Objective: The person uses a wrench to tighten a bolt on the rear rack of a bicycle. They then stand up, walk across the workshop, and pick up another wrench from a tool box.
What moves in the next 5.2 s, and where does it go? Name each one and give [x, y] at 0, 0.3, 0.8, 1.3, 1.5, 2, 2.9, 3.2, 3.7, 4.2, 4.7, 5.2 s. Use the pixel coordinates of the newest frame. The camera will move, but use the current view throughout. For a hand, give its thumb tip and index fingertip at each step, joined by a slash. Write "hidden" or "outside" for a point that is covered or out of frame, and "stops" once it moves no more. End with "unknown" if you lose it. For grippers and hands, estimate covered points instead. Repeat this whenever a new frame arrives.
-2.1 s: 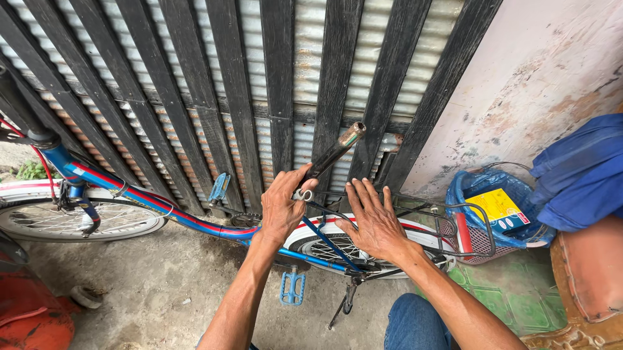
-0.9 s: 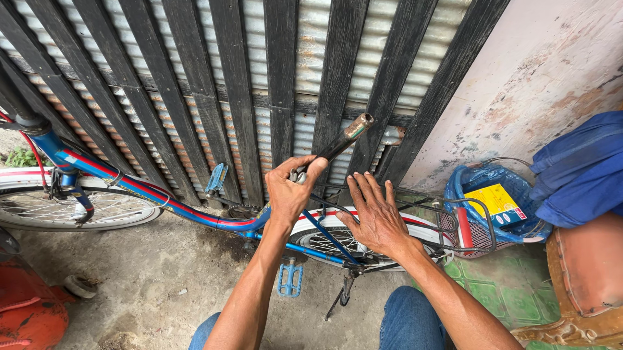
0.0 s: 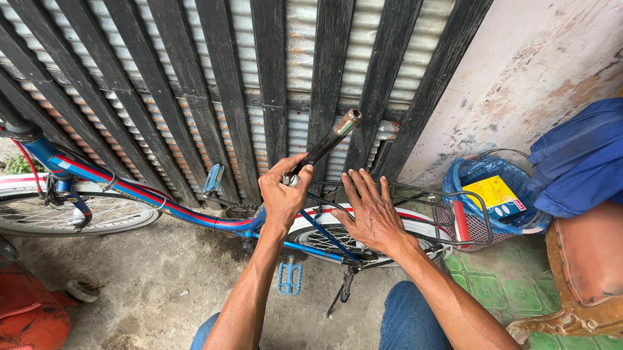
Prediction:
small silver wrench: [290, 181] [290, 180] [288, 186] [287, 185] [286, 188] [288, 194] [278, 196] [277, 199] [280, 205] [283, 205] [286, 203] [288, 201]
left hand: [307, 168]/[306, 155] [305, 168]/[306, 155] [308, 168]/[305, 156] [305, 169]/[304, 154] [305, 171]/[303, 157] [304, 172]/[302, 157] [300, 181]/[295, 173] [296, 181]/[292, 172] [294, 182]/[291, 174] [297, 180]/[294, 174] [300, 179]/[298, 172] [302, 178]/[299, 171]
right hand: [334, 211]/[346, 177] [333, 211]/[345, 176] [336, 216]/[344, 187] [332, 225]/[338, 196] [334, 228]/[337, 203] [373, 190]/[379, 171] [371, 195]/[370, 175] [371, 196]/[373, 176] [373, 197]/[373, 177] [376, 195]/[375, 177] stops

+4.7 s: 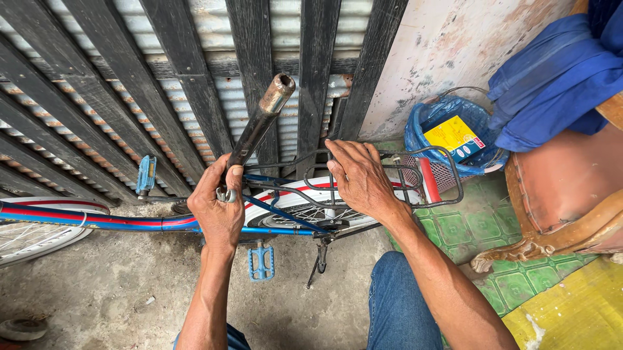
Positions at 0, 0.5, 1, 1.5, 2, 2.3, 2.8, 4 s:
small silver wrench: [226, 195] [228, 193] [228, 194] [228, 197] [225, 200] [217, 205] [211, 214] hidden
left hand: [237, 164]/[233, 155] [239, 163]/[235, 154] [239, 163]/[234, 154] [238, 164]/[235, 155] [234, 167]/[231, 160] [226, 171]/[222, 164] [219, 176]/[216, 171] [136, 262]/[148, 265]
right hand: [333, 163]/[330, 141] [333, 162]/[331, 140] [335, 163]/[332, 141] [336, 165]/[332, 142] [334, 159]/[332, 146] [342, 156]/[338, 145] [371, 163]/[373, 149] [422, 247]/[408, 232]

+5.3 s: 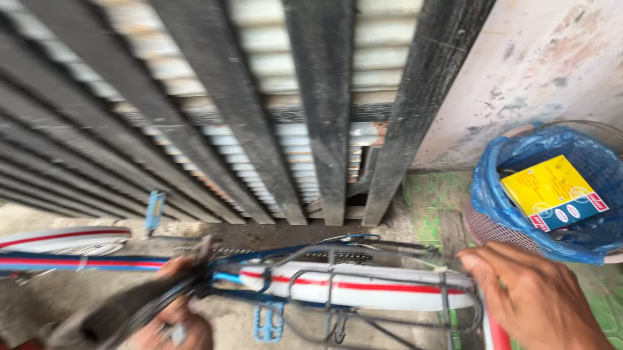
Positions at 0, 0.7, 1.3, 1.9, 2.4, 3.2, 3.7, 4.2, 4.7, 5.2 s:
small silver wrench: [175, 334] [201, 289] [203, 272] [203, 274] stops
left hand: [166, 272]/[167, 262] [210, 250]/[206, 235] [217, 243]/[212, 227] stops
right hand: [473, 263]/[472, 257] [468, 221]/[473, 226] [489, 210]/[491, 213] [486, 223]/[489, 224] [484, 224]/[493, 226] [483, 227]/[491, 229] [484, 229]/[491, 229] [484, 227]/[495, 231] [486, 225]/[496, 230] [517, 219]/[516, 208]

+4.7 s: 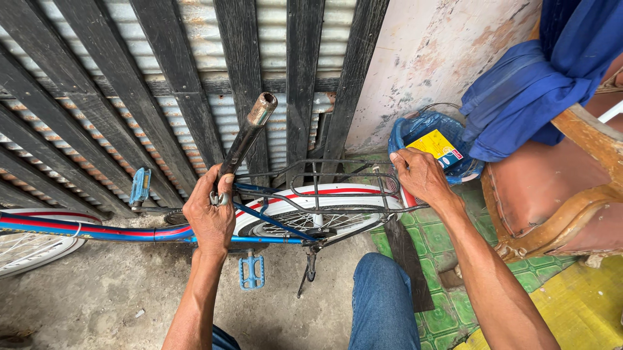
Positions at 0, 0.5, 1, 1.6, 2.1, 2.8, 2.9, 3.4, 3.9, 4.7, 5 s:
small silver wrench: [220, 199] [221, 199] [221, 198] [216, 199] [218, 198] [209, 197] [207, 199] [207, 200] [208, 206] stops
left hand: [229, 174]/[224, 166] [230, 174]/[225, 165] [230, 173]/[225, 165] [227, 175]/[223, 165] [227, 174]/[223, 165] [224, 178]/[221, 164] [222, 180]/[219, 167] [220, 182]/[222, 169] [230, 194]/[220, 170] [226, 197]/[214, 173] [230, 195]/[215, 173]
right hand: [393, 156]/[399, 162] [407, 147]/[406, 143] [407, 221]/[411, 223] [413, 194]/[401, 196] [367, 179]/[371, 163] [295, 182]/[303, 153] [296, 181]/[303, 152] [299, 178]/[303, 151] [299, 178]/[305, 151] [305, 174]/[307, 156] [304, 174]/[305, 155]

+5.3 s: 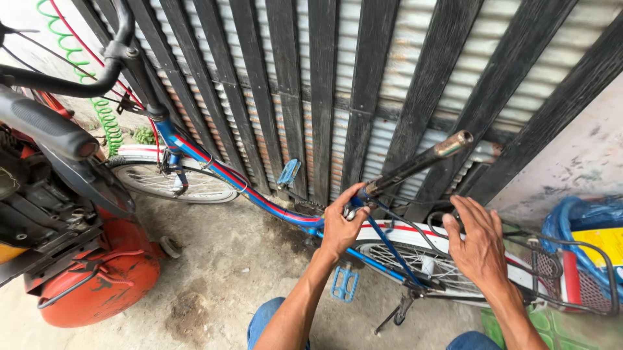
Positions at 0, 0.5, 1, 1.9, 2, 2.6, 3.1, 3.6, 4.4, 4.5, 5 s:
small silver wrench: [349, 213] [349, 207] [366, 189] [367, 193] [368, 193] [369, 203] [371, 200] [373, 197] [365, 203] stops
left hand: [364, 209]/[362, 185] [369, 196]/[364, 181] [394, 182]/[387, 170] [390, 181]/[386, 168] [388, 183]/[385, 170] [386, 184]/[382, 169] [388, 182]/[383, 166] [390, 181]/[385, 166] [383, 187]/[379, 176] stops
right hand: [446, 219]/[453, 198] [446, 216]/[455, 197] [446, 215]/[455, 196] [443, 215]/[454, 195] [441, 215]/[454, 195] [434, 222]/[447, 197] [434, 220]/[447, 197] [435, 217]/[449, 194] [438, 220]/[452, 197] stops

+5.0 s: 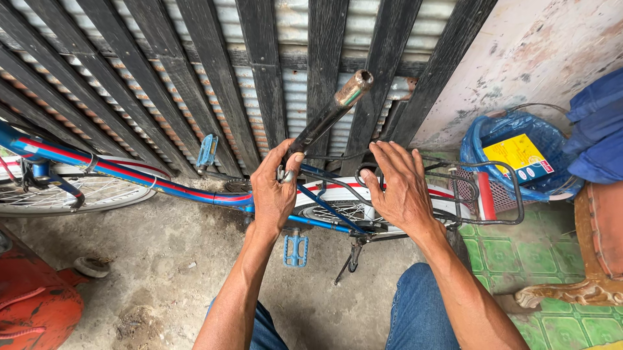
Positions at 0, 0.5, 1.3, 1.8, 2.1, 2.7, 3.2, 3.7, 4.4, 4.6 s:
small silver wrench: [285, 176] [271, 180] [252, 236] [267, 237] [245, 235] [245, 166] [293, 148] stops
left hand: [301, 155]/[297, 141] [290, 164]/[284, 147] [263, 218]/[262, 227] [280, 223]/[278, 230] [260, 220]/[255, 226] [270, 153]/[265, 146] [325, 138]/[311, 124] [325, 139]/[313, 126] stops

